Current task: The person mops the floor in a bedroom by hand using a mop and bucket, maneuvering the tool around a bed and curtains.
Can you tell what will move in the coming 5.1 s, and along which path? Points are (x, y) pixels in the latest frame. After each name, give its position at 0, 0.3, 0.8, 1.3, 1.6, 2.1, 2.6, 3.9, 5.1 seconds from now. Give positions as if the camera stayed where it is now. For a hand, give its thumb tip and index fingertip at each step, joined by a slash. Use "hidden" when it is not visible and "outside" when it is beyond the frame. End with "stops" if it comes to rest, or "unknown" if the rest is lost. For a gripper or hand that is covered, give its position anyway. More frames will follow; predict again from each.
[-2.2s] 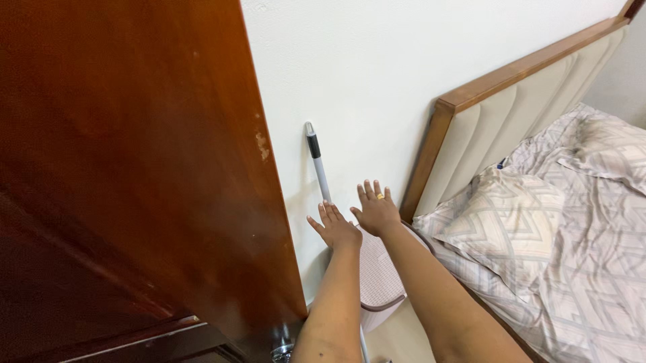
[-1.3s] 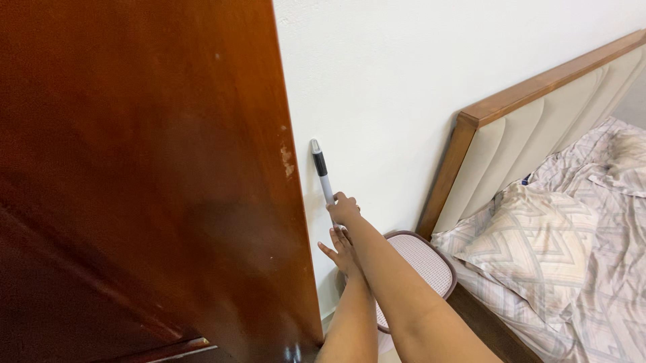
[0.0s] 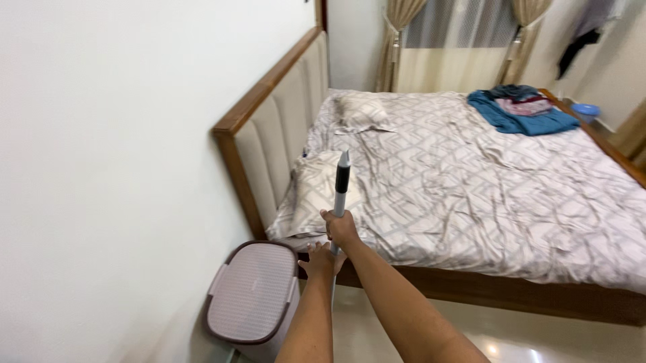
grey-handled mop with black and white strings: (334, 248) (399, 245) (568, 248) outside outside outside outside outside outside
left hand: (351, 253)/(327, 244) (405, 245)/(402, 256) (564, 246)/(548, 258) outside outside outside outside outside outside
right hand: (321, 210)/(329, 223) (391, 200)/(400, 214) (565, 186)/(578, 207) outside outside outside outside outside outside

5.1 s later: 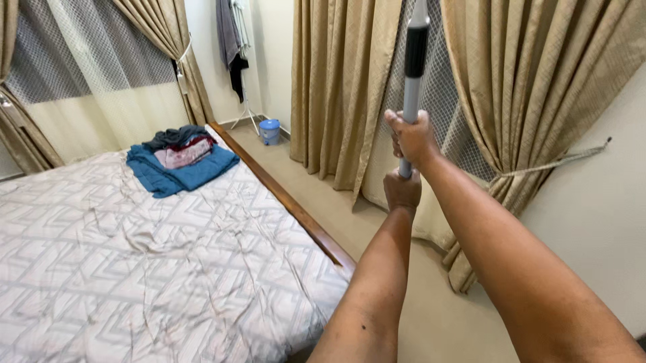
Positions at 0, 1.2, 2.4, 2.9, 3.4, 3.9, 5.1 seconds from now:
grey-handled mop with black and white strings: (405, 170) (409, 118) (360, 95) (345, 90) (320, 90) (303, 85) (268, 75)
left hand: (415, 167)/(412, 176) (412, 117)/(409, 124) (361, 95)/(360, 100) (343, 90)/(343, 97) (319, 91)/(319, 97) (302, 88)/(303, 92) (269, 77)/(270, 82)
right hand: (388, 113)/(396, 130) (401, 74)/(409, 85) (351, 58)/(358, 70) (334, 58)/(341, 65) (307, 59)/(315, 65) (290, 57)/(298, 64) (255, 50)/(261, 56)

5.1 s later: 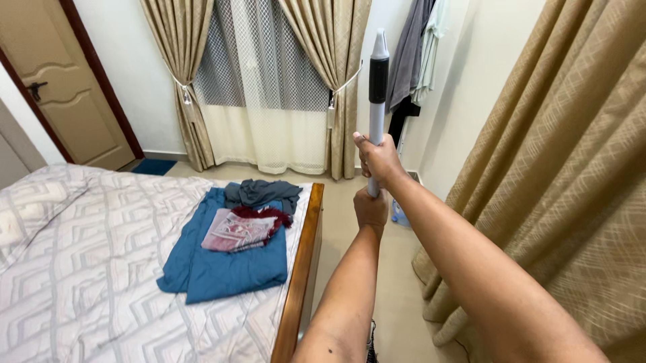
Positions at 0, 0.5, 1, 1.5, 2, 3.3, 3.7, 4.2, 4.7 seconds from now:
grey-handled mop with black and white strings: (373, 189) (372, 167) (386, 145) (388, 135) (381, 119) (370, 101) (359, 92) (337, 88) (325, 82)
left hand: (381, 185)/(381, 194) (378, 168)/(378, 173) (388, 149)/(388, 152) (391, 137)/(391, 141) (386, 120)/(386, 127) (375, 101)/(374, 107) (364, 93)/(363, 100) (341, 90)/(341, 95) (328, 84)/(328, 89)
right hand: (356, 135)/(365, 150) (356, 118)/(366, 134) (376, 101)/(384, 114) (377, 95)/(384, 107) (370, 81)/(377, 92) (360, 70)/(366, 79) (348, 62)/(354, 69) (326, 61)/(331, 67) (316, 56)/(320, 61)

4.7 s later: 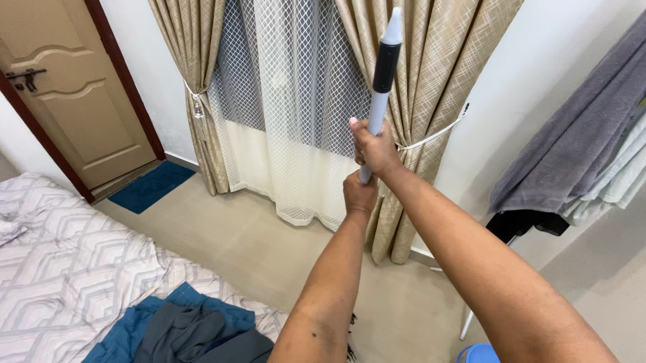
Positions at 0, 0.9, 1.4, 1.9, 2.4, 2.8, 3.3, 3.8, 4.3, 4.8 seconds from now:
grey-handled mop with black and white strings: (365, 175) (321, 131) (300, 134) (284, 232) (313, 228) (327, 237) (280, 239) (253, 236) (300, 243) (297, 240)
left hand: (375, 171)/(373, 179) (336, 127)/(333, 137) (315, 126)/(310, 134) (341, 176)/(337, 180) (373, 196)/(368, 202) (394, 215)/(388, 221) (327, 246)/(326, 246) (298, 247)/(294, 246) (363, 246)/(361, 236) (350, 241)/(346, 241)
right hand: (352, 120)/(357, 136) (303, 70)/(311, 90) (304, 56)/(311, 75) (321, 158)/(330, 153) (361, 194)/(378, 190) (387, 210)/(401, 209) (323, 236)/(327, 236) (295, 235)/(296, 237) (355, 233)/(348, 229) (351, 229)/(344, 228)

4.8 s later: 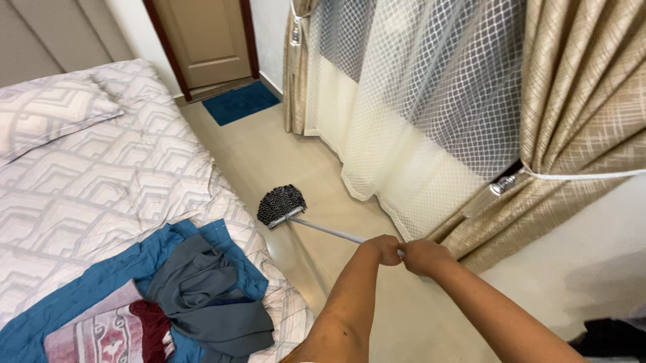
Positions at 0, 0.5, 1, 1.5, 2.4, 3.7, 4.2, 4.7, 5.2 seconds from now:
grey-handled mop with black and white strings: (341, 234) (317, 213) (282, 187) (307, 202) (313, 200) (317, 176) (311, 167) (298, 158) (287, 144)
left hand: (400, 261)/(395, 257) (364, 232)/(366, 231) (317, 209)/(317, 207) (353, 226)/(349, 225) (356, 215)/(356, 213) (360, 190)/(361, 188) (349, 176)/(347, 175) (335, 171)/(332, 171) (322, 158)/(319, 158)
right hand: (407, 256)/(399, 248) (370, 227)/(370, 229) (315, 203)/(317, 204) (361, 219)/(356, 219) (364, 210)/(363, 210) (367, 180)/(368, 183) (353, 165)/(357, 168) (338, 165)/(339, 167) (322, 147)/(324, 150)

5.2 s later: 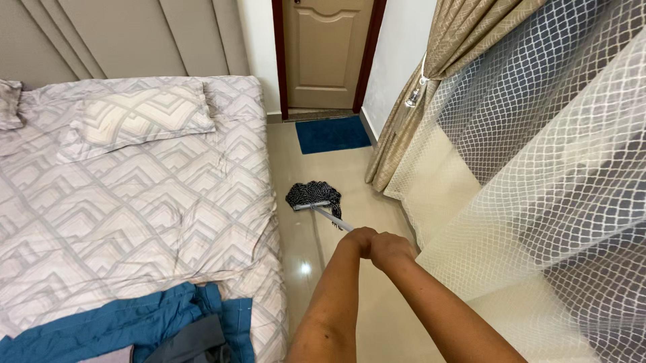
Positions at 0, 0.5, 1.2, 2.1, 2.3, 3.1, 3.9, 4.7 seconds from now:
grey-handled mop with black and white strings: (343, 225) (364, 216) (357, 209) (354, 206) (350, 171) (333, 222) (327, 197) (311, 155)
left hand: (381, 255)/(377, 250) (420, 251)/(414, 241) (397, 242)/(394, 237) (404, 212)/(398, 207) (409, 165)/(399, 165) (362, 247)/(363, 245) (355, 222)/(356, 221) (338, 182)/(340, 179)
right hand: (384, 254)/(385, 255) (427, 243)/(424, 241) (406, 236)/(406, 235) (412, 219)/(412, 210) (418, 167)/(420, 162) (366, 244)/(368, 242) (359, 221)/(361, 223) (338, 175)/(339, 179)

